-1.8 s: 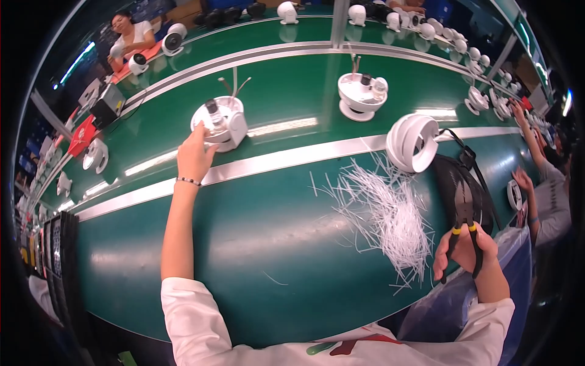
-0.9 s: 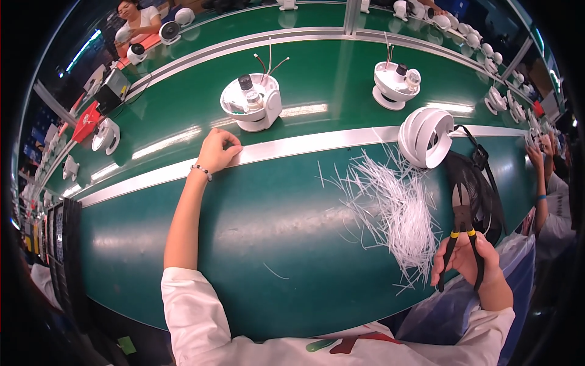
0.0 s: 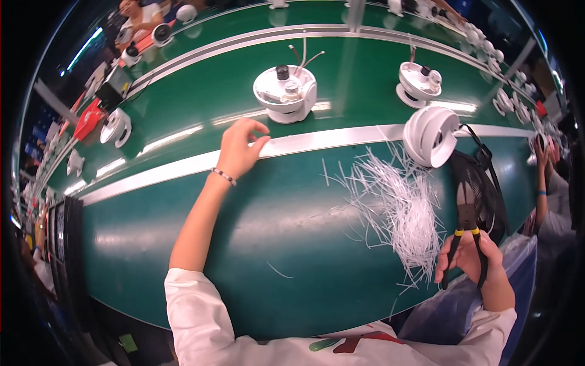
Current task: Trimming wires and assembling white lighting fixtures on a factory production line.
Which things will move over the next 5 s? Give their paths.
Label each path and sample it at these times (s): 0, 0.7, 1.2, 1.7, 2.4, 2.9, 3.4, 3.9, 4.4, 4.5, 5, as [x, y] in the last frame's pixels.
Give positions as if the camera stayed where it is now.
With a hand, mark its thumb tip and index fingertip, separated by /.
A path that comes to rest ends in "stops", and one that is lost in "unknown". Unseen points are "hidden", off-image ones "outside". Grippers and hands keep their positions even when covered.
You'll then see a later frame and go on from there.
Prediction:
black and yellow cutting pliers: [467, 223] [460, 224] [462, 221] [458, 220] [470, 214] [469, 202] [461, 205] [433, 223] [433, 216] [433, 215] [439, 221]
white dome fixture with wires: [116, 127] [116, 127] [116, 127] [116, 127] [116, 127] [154, 101] [157, 99] [384, 184] [404, 197] [402, 196] [392, 199]
left hand: [273, 143]/[272, 134] [288, 136]/[285, 133] [271, 135]/[277, 135] [284, 136]/[293, 135] [268, 112]/[272, 109] [145, 113]/[152, 120] [169, 113]/[168, 104] [339, 202]/[344, 162] [364, 218]/[373, 172] [364, 219]/[373, 172] [366, 221]/[377, 176]
right hand: [486, 237]/[444, 251] [478, 237]/[439, 251] [480, 233]/[440, 247] [477, 231]/[438, 249] [487, 225]/[447, 239] [480, 207]/[448, 226] [478, 215]/[441, 231] [451, 233]/[418, 258] [450, 223]/[419, 252] [449, 223]/[419, 252] [451, 224]/[429, 251]

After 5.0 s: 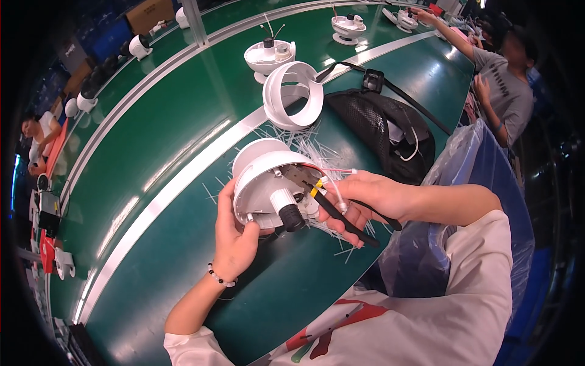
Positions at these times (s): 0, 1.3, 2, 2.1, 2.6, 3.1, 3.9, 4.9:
black and yellow cutting pliers: [315, 187] [331, 192] [324, 185] [326, 185] [319, 168] [297, 168] hidden [313, 172]
white dome fixture with wires: [272, 186] [183, 112] stops
left hand: [254, 222]/[242, 177] [157, 189]/[162, 186] [170, 197]/[176, 195] [172, 196]/[177, 194] [178, 195]/[182, 193] [173, 207]/[177, 205] [169, 207]/[172, 204] outside
right hand: [328, 183]/[325, 219] [354, 195]/[343, 228] [349, 187]/[337, 220] [351, 188]/[338, 220] [344, 169]/[328, 207] [316, 174]/[300, 203] unknown

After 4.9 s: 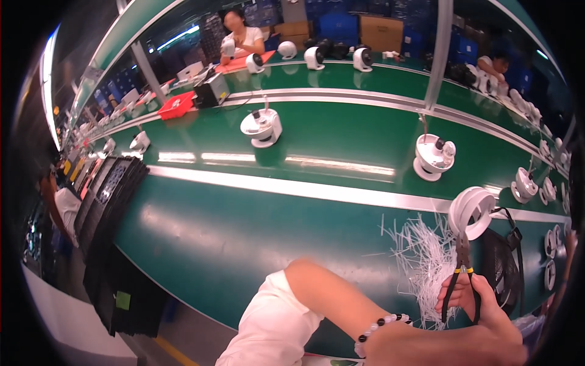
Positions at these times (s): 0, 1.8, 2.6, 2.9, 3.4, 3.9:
black and yellow cutting pliers: [463, 262] [448, 257] [444, 254] [444, 254] [445, 257] [450, 258]
left hand: [432, 341]/[476, 304] [541, 262]/[524, 299] [489, 314]/[455, 328] [455, 310]/[409, 335] [485, 268]/[454, 277] [371, 275]/[335, 284]
right hand: [476, 274]/[446, 284] [457, 266]/[433, 277] [454, 262]/[431, 277] [453, 262]/[431, 277] [454, 266]/[431, 276] [457, 269]/[433, 278]

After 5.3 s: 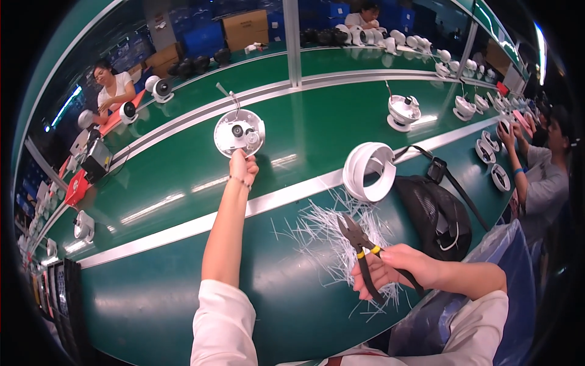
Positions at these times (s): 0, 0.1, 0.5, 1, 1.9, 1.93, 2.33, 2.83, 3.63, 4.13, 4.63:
black and yellow cutting pliers: [362, 243] [364, 241] [363, 221] [369, 211] [364, 257] [361, 263] [351, 274] [364, 259] [362, 251] [364, 250] [369, 233]
white dome fixture with wires: [239, 135] [255, 137] [320, 190] [340, 201] [271, 172] [267, 173] [222, 158] [218, 168] [333, 143] stops
white dome fixture with wires: [83, 226] [83, 226] [83, 226] [83, 226] [83, 226] [83, 226] [83, 226] [83, 226] [83, 226] [83, 226] [112, 206]
left hand: [246, 152]/[246, 154] [255, 160]/[256, 164] [299, 217]/[303, 215] [304, 229]/[311, 222] [253, 195]/[255, 182] [247, 193]/[249, 181] [237, 178]/[237, 183] [237, 165]/[245, 176] [239, 172]/[242, 176] [216, 168]/[219, 166] [119, 200]/[129, 199]
right hand: [380, 255]/[354, 274] [381, 249]/[354, 273] [381, 227]/[354, 256] [384, 217]/[359, 246] [379, 260]/[359, 280] [379, 268]/[359, 287] [372, 281]/[356, 296] [383, 267]/[367, 283] [381, 257]/[366, 277] [384, 255]/[367, 276] [387, 239]/[370, 258]

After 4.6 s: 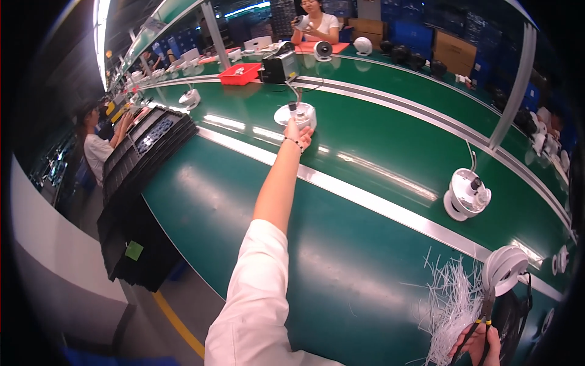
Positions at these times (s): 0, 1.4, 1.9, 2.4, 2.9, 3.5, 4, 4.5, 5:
white dome fixture with wires: [296, 118] [476, 277] [472, 280] [469, 272] [437, 191] [422, 193] stops
left hand: [293, 117]/[301, 123] [445, 287]/[456, 279] [441, 292]/[453, 283] [442, 284]/[452, 276] [445, 212]/[453, 213] [467, 276]/[478, 275] outside outside outside
right hand: [493, 325]/[468, 330] [489, 319]/[460, 326] [491, 319]/[460, 328] [485, 320]/[458, 335] [493, 337]/[463, 344] [503, 318]/[480, 323] [500, 317]/[478, 322] [503, 315]/[479, 320] [504, 315]/[474, 322]

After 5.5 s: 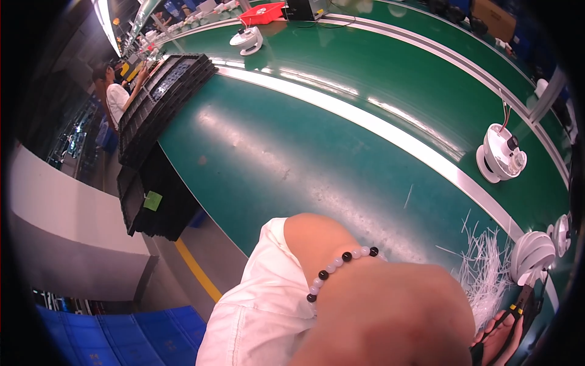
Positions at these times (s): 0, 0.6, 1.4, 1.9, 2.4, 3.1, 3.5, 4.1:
black and yellow cutting pliers: [518, 305] [512, 302] [511, 303] [509, 301] [507, 298] stops
right hand: [525, 315]/[505, 314] [516, 316]/[490, 315] [511, 318]/[488, 316] [509, 316]/[486, 314] stops

